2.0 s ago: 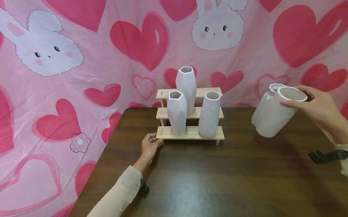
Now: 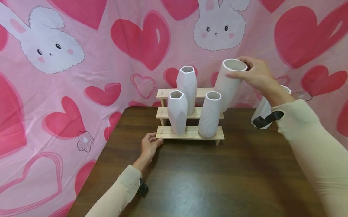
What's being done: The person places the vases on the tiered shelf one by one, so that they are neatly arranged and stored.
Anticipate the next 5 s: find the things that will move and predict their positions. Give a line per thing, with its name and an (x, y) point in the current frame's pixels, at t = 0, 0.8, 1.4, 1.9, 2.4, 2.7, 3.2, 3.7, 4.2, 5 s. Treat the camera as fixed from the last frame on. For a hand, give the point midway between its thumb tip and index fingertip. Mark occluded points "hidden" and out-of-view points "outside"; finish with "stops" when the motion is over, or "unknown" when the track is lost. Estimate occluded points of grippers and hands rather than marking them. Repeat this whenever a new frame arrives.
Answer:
wide white cylindrical vase: (228, 84) (218, 86) (215, 87) stops
white ribbed vase with scalloped rim: (266, 108) (266, 108) (266, 108) (266, 108) (266, 108) (266, 108) (266, 108) (273, 106) stops
right hand: (230, 67) (217, 72) (214, 74) (214, 73) (227, 68) (243, 67) (273, 75) (277, 91) stops

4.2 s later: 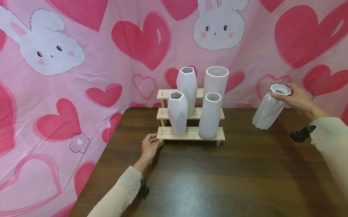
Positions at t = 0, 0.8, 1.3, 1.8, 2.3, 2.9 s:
white ribbed vase with scalloped rim: (270, 107) (271, 108) (272, 108) (269, 103) (264, 91) hidden
right hand: (279, 91) (278, 91) (280, 91) (281, 86) (278, 68) unknown

